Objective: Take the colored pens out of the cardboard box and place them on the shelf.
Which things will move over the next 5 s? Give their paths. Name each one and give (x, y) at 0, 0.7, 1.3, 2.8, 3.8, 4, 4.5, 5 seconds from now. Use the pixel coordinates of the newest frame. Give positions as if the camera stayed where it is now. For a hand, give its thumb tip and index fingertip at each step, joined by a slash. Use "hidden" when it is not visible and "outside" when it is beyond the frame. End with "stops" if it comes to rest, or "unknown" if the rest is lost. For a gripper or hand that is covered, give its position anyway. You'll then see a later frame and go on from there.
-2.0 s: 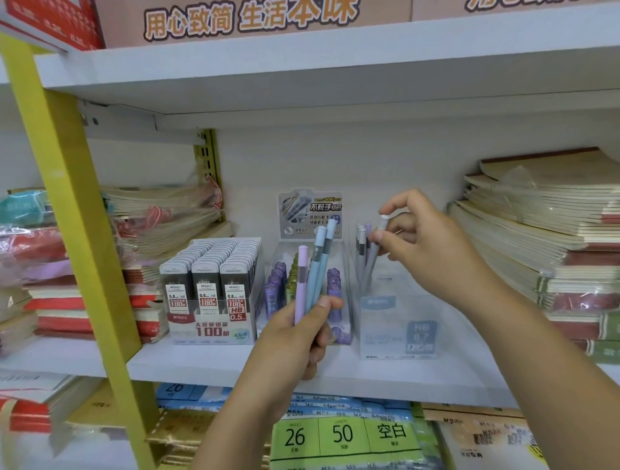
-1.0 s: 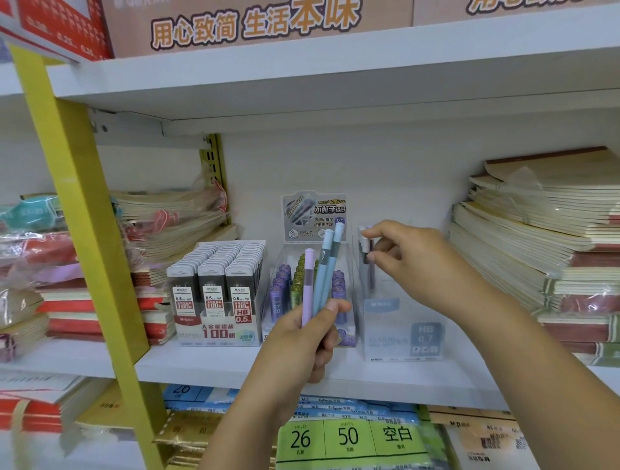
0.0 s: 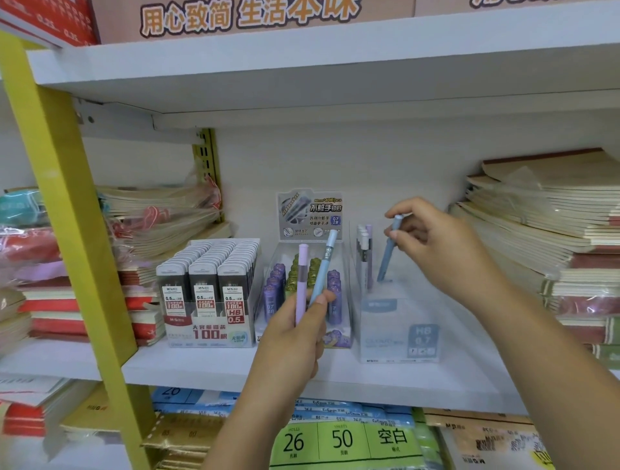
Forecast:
light blue pen: (389, 248) (379, 254) (381, 259) (381, 259) hidden hidden hidden hidden
light blue pen: (323, 269) (328, 271) (344, 266) (388, 258) (381, 263) stops
purple pen: (301, 284) (304, 286) (311, 283) (330, 279) (417, 218) (408, 235) (379, 259) (376, 259)
left hand: (320, 292)/(337, 291) (321, 294)/(340, 292) (336, 292)/(355, 288) (327, 296)/(349, 287) (369, 297)/(361, 269) (375, 314)/(368, 278) (362, 319)/(365, 284) (361, 320)/(365, 284)
right hand: (389, 232)/(385, 219) (377, 220)/(377, 213) (366, 227)/(356, 214) (390, 243)/(385, 223) (428, 182)/(451, 161) (406, 210)/(422, 192) (380, 244)/(380, 230) (380, 226)/(378, 218)

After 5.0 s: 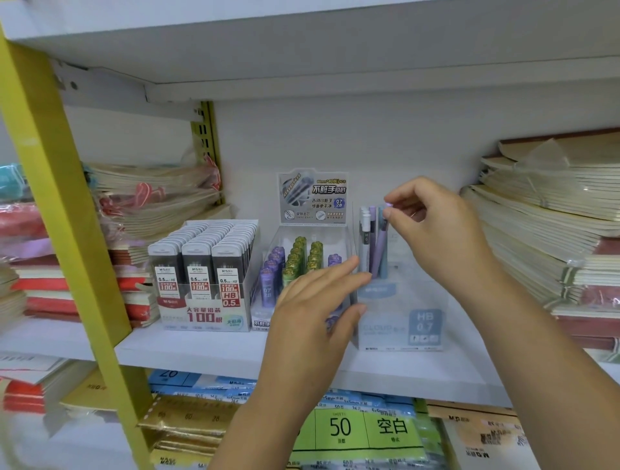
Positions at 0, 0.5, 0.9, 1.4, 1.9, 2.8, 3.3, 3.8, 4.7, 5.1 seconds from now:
blue-gray pen: hidden hidden hidden hidden hidden outside outside (414, 307) (384, 237) (372, 249)
blue-gray pen: hidden hidden hidden hidden hidden hidden outside (400, 327) (334, 261) (328, 261)
pale pink pen: hidden hidden hidden hidden hidden hidden (415, 453) (396, 254) (324, 227) (320, 227)
light blue pen: hidden hidden hidden hidden hidden outside (358, 447) (378, 230) (309, 216) (304, 219)
pale pink pen: hidden hidden hidden hidden hidden outside (406, 435) (386, 238) (316, 218) (310, 220)
light gray pen: hidden hidden hidden hidden hidden outside (388, 456) (355, 255) (299, 238) (291, 240)
left hand: (361, 306)/(367, 268) (357, 312)/(361, 267) outside outside outside outside outside (410, 319)/(412, 327) (339, 269)/(342, 291) (336, 269)/(336, 294)
right hand: (385, 207)/(383, 198) (409, 193)/(397, 167) outside outside outside outside (390, 469)/(341, 434) (434, 229)/(418, 234) (383, 215)/(392, 196) (369, 236)/(374, 220)

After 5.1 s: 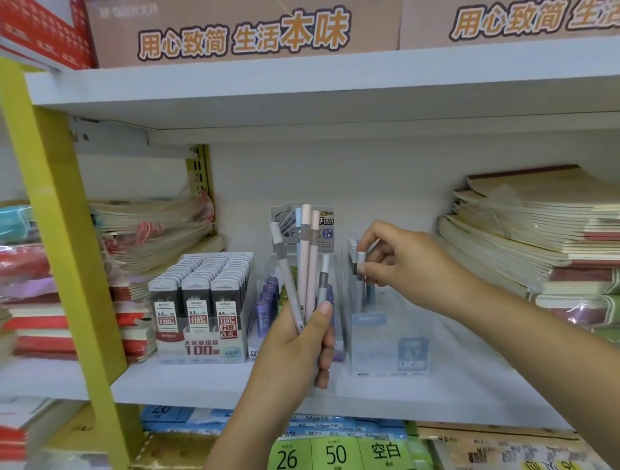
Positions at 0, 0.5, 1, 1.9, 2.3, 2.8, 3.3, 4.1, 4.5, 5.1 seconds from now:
blue-gray pen: (322, 294) (339, 293) (405, 238) (368, 280) (363, 285) stops
dark gray pen: hidden hidden (330, 277) (329, 286) (330, 286) (355, 292) (395, 262) (384, 262) (380, 267) (381, 271)
pale pink pen: (313, 262) (329, 257) (323, 265) (322, 276) (322, 277) (346, 275) (328, 274) (326, 278) (326, 278) (351, 277)
light blue pen: (298, 254) (317, 247) hidden hidden hidden hidden (318, 264) (317, 267) (316, 269) (328, 274)
pale pink pen: (304, 255) (320, 253) (314, 262) (313, 274) (314, 274) (338, 272) (319, 270) (318, 276) (317, 276) (334, 272)
light gray pen: (287, 274) (296, 272) (292, 281) (290, 291) (290, 291) (311, 289) (294, 286) (293, 289) (293, 290) (300, 289)
left hand: (329, 301)/(329, 323) (346, 303)/(349, 325) (338, 313)/(344, 332) (335, 317)/(340, 344) (337, 321)/(343, 339) (360, 330)/(372, 331) (337, 320)/(334, 334) (333, 320)/(335, 328) (333, 320)/(337, 327) (341, 319)/(359, 335)
right hand: (357, 267)/(362, 254) (345, 267)/(337, 245) (423, 201)/(440, 184) (363, 263)/(370, 251) (360, 270)/(356, 256) (357, 264)/(355, 244) (400, 241)/(397, 228) (384, 238)/(382, 226) (379, 241)/(377, 228) (360, 245)/(356, 240)

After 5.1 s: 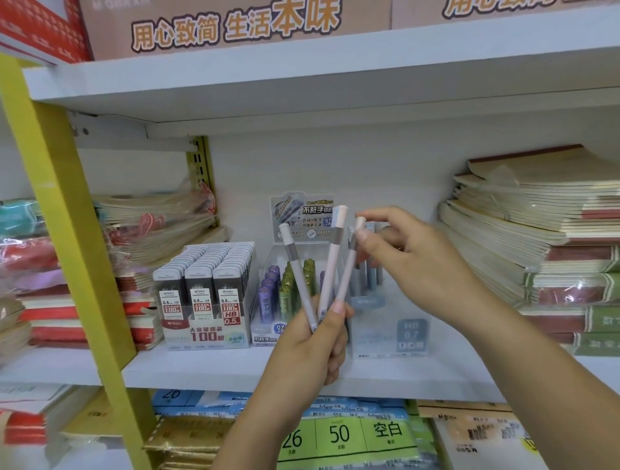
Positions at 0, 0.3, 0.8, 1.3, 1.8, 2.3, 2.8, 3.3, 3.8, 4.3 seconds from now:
pale pink pen: (349, 262) (397, 224) (392, 254) (390, 254) (392, 256) (390, 265) stops
light blue pen: (327, 259) (333, 262) (320, 268) (318, 267) (322, 267) (340, 262) (369, 247) (385, 254) (379, 258) (373, 263)
pale pink pen: (331, 257) (325, 258) (315, 257) (312, 259) (317, 260) (330, 260) (326, 259) (311, 259) (312, 261) (324, 259)
light gray pen: (298, 274) (295, 273) (284, 274) (282, 276) (286, 276) (299, 274) (300, 274) (287, 276) (288, 276) (302, 275)
left hand: (339, 302)/(357, 317) (331, 301)/(353, 307) (324, 297)/(344, 302) (321, 299)/(341, 304) (325, 299)/(344, 306) (337, 301)/(357, 307) (335, 303)/(359, 306) (321, 301)/(342, 307) (320, 301)/(341, 311) (334, 304)/(354, 314)
right hand: (356, 230)/(352, 225) (421, 193)/(430, 173) (392, 237)/(385, 222) (383, 228)/(387, 219) (390, 228)/(386, 223) (356, 226)/(347, 204) (382, 213)/(395, 191) (385, 240)/(386, 220) (381, 244)/(378, 224) (369, 224)/(359, 202)

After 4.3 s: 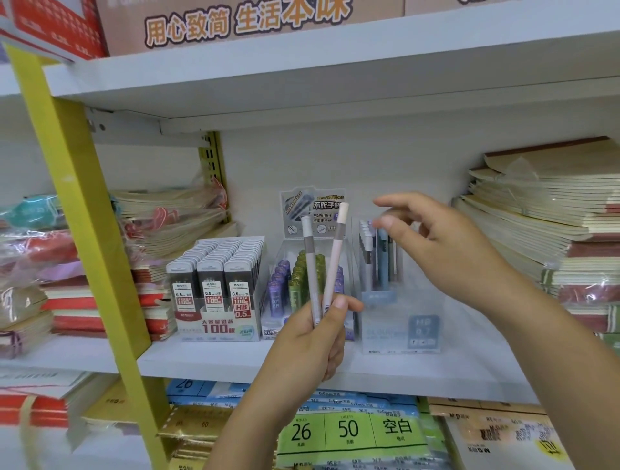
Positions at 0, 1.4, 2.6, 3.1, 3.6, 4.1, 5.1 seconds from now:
pale pink pen: (334, 254) (406, 248) hidden (401, 249) hidden hidden hidden
light gray pen: (312, 268) (323, 274) (343, 272) (429, 221) (399, 252) (397, 253) hidden
left hand: (344, 298)/(364, 309) (346, 302)/(369, 316) (365, 304)/(384, 319) (358, 302)/(347, 267) (362, 310)/(364, 271) (362, 310)/(364, 271) outside
right hand: (380, 218)/(369, 196) (409, 223)/(401, 209) (358, 243)/(345, 214) (434, 200)/(447, 172) (398, 240)/(400, 223) (401, 232)/(396, 212) outside

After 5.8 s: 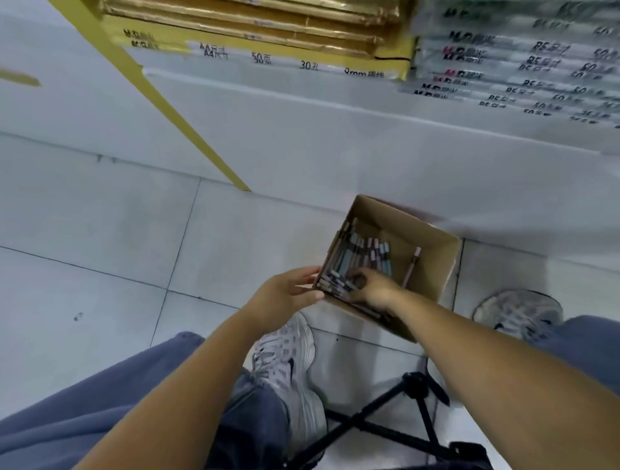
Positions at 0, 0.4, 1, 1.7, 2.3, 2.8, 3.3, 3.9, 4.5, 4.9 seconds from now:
bunch of pastel pens: (351, 294) (353, 295) (393, 260) hidden hidden hidden hidden hidden hidden hidden
left hand: (318, 296)/(324, 271) (319, 294)/(325, 268) (399, 298)/(399, 262) unknown
right hand: (343, 299)/(347, 275) (343, 301)/(344, 286) (376, 254)/(369, 241) unknown

